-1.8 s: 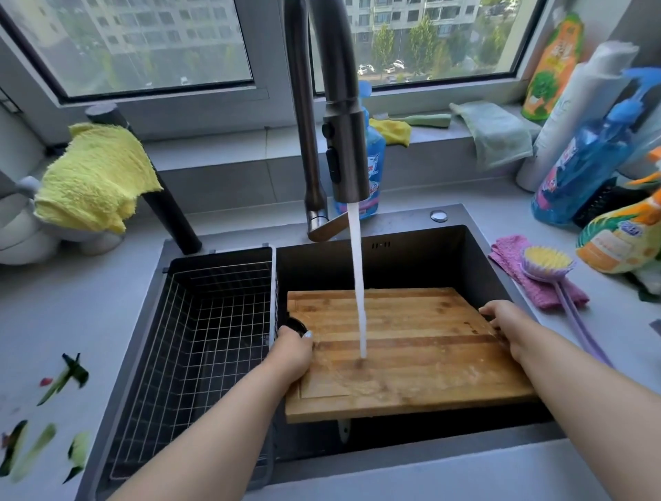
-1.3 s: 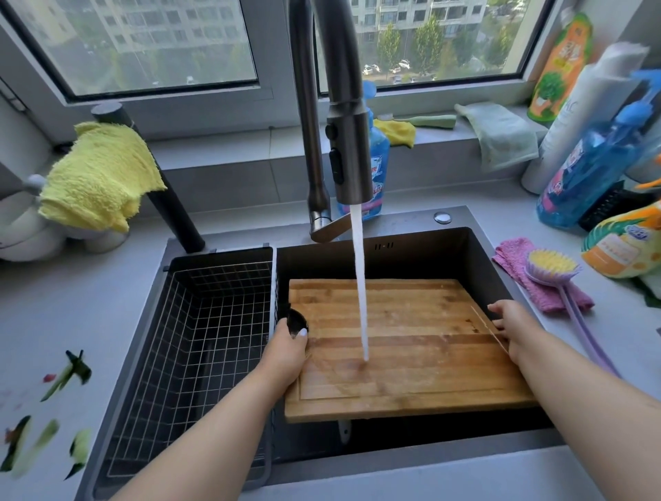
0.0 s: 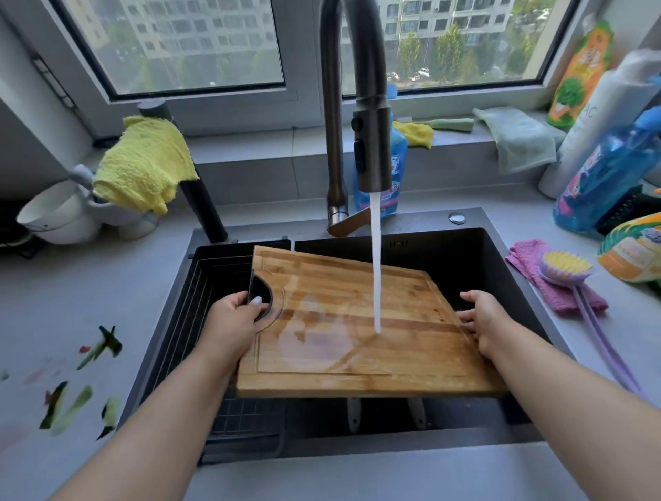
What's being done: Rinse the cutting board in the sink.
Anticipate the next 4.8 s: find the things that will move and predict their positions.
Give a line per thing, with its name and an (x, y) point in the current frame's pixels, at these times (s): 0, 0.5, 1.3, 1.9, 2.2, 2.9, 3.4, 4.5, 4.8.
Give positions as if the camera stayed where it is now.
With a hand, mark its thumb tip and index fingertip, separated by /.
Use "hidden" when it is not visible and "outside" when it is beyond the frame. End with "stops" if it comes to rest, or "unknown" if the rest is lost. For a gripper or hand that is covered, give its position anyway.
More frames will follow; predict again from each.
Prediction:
wooden cutting board: (362, 326) (394, 333) (395, 320) (393, 332) (394, 326) (386, 323) (384, 322) (375, 318) (369, 317)
left hand: (257, 303)/(268, 306) (285, 328)/(287, 321) (298, 302)/(297, 286) (297, 291)/(293, 275) (307, 298)/(311, 306) (302, 272)/(307, 294) (279, 287)/(292, 303) (287, 271)/(295, 274) (282, 257)/(289, 267)
right hand: (458, 294)/(446, 318) (492, 273)/(484, 288) (498, 281)/(491, 292) (481, 312)/(477, 338) (488, 294)/(485, 318) (474, 304)/(466, 324) (468, 278)/(471, 306) (467, 297)/(461, 328) (455, 304)/(452, 338)

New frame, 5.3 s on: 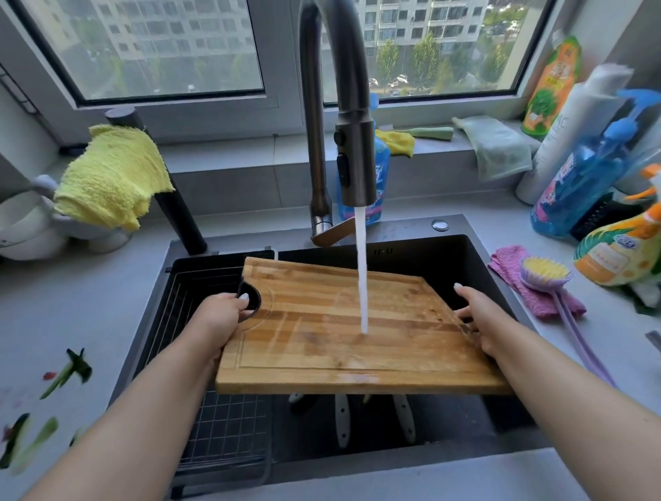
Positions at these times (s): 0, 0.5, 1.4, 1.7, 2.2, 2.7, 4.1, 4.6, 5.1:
wooden cutting board: (353, 326) (376, 319) (351, 327) (346, 329) (341, 307) (345, 283) (276, 334) (196, 336) (85, 322)
left hand: (248, 297)/(250, 302) (262, 313)/(265, 313) (247, 280)/(260, 296) (248, 276)/(257, 301) (205, 262)/(245, 286) (200, 260)/(220, 268) (176, 314)/(186, 296) (59, 326)/(79, 319) outside
right hand: (452, 287)/(445, 322) (472, 246)/(463, 277) (444, 300)/(434, 329) (440, 298)/(431, 327) (458, 287)/(434, 310) (469, 270)/(448, 292) (383, 341)/(380, 345) (319, 333)/(325, 328) (223, 335)/(233, 324)

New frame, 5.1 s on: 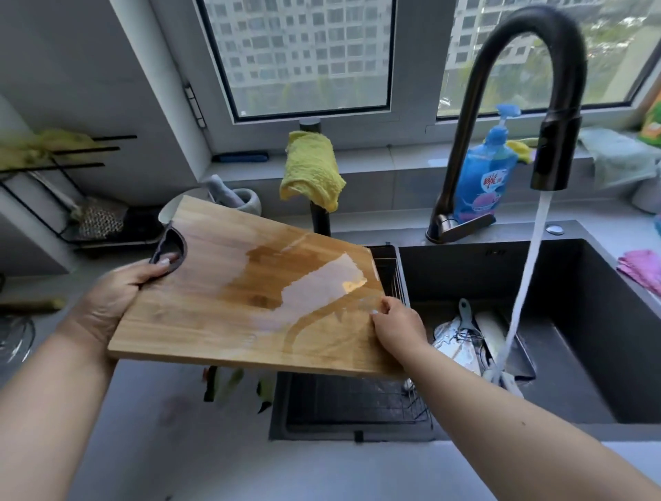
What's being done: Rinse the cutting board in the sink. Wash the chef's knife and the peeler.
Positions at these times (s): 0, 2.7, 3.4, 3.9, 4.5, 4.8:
wooden cutting board: (260, 291) (304, 318) stops
large white-handled cleaver: (504, 353) (506, 362) (493, 368) (492, 363) (511, 353) (502, 350)
left hand: (162, 264)/(171, 262) (475, 388)/(486, 378) (497, 363)/(518, 371) (488, 350)/(508, 362) (518, 374)/(517, 365) (504, 375)/(508, 367)
right hand: (378, 309)/(378, 303) (513, 389)/(514, 389) (497, 367)/(516, 395) (561, 351)/(560, 361) (544, 343)/(532, 352) (527, 359)/(518, 353)

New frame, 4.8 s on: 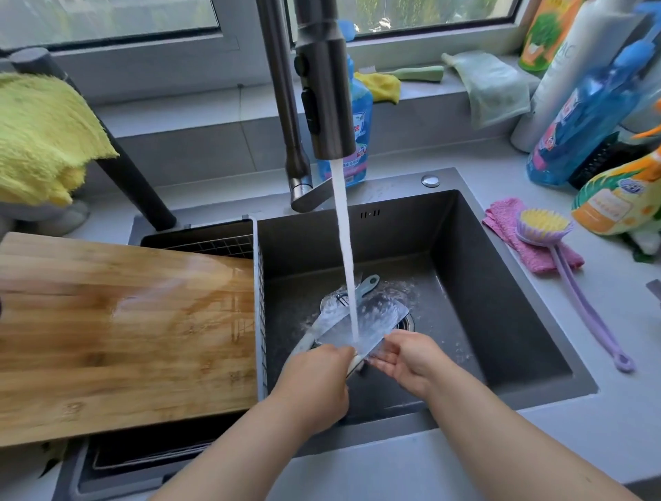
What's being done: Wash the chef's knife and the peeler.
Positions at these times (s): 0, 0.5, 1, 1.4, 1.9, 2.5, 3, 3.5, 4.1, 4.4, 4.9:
large white-handled cleaver: (362, 331) (365, 327) (354, 350) (355, 348) (355, 343) (371, 334) (367, 342) (349, 352) (348, 345) (349, 343) (348, 338)
left hand: (343, 371)/(353, 357) (344, 376)/(348, 347) (346, 354)/(354, 352) (348, 355)/(354, 354) (350, 347)/(355, 348) (360, 360)/(367, 351) (354, 380)/(359, 363) (350, 388)/(347, 360) (330, 351)/(349, 354) (329, 345)/(352, 355) (350, 359)/(349, 339)
right hand: (381, 339)/(370, 336) (379, 331)/(367, 327) (390, 318)/(391, 326) (386, 326)/(375, 329) (407, 324)/(390, 321) (405, 331)/(383, 344) (395, 347)/(378, 359) (386, 344)/(367, 352) (421, 319)/(402, 319) (421, 314)/(402, 314) (409, 318)/(393, 321)

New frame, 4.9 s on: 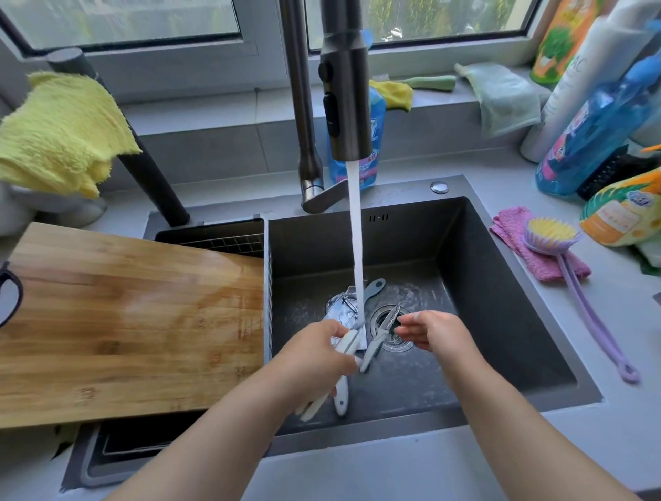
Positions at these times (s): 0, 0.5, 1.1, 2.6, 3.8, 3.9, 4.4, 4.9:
large white-handled cleaver: (353, 339) (362, 343) (366, 352) (235, 310) (241, 326) stops
white-handled broad chef's knife: (342, 318) (342, 318) (342, 318) (342, 318) (349, 329) (354, 331) (385, 338) (380, 343)
left hand: (356, 357)/(355, 337) (340, 386)/(359, 358) (343, 385)/(359, 354) (219, 349)/(219, 357) (350, 366)/(340, 372) (356, 360)/(347, 368) (356, 381)/(339, 363) (346, 391)/(334, 381)
right hand: (415, 321)/(399, 323) (397, 330)/(390, 347) (389, 323)/(374, 315) (391, 323)/(392, 341) (376, 336)/(370, 349) (381, 329)/(374, 341) (424, 318)/(421, 331) (418, 311)/(406, 346)

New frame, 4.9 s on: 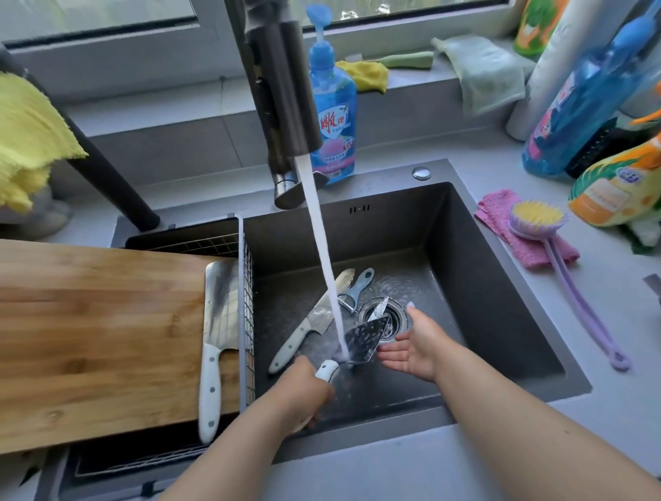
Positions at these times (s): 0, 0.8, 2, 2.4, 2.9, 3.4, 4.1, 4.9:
white-handled broad chef's knife: (353, 348) (354, 352) (340, 367) (341, 360) (343, 364) (341, 368) (349, 354) (336, 362)
left hand: (329, 393)/(318, 383) (330, 377)/(351, 396) (320, 403)/(316, 381) (320, 380)/(312, 374) (324, 377)/(335, 382) (328, 371)/(342, 381) (326, 387)/(330, 355) (308, 383)/(318, 359)
right hand: (402, 305)/(393, 341) (396, 309)/(373, 347) (401, 316)/(387, 362) (404, 306)/(386, 343) (429, 299)/(411, 316) (432, 302)/(417, 316) (390, 313)/(377, 341) (385, 310)/(370, 347)

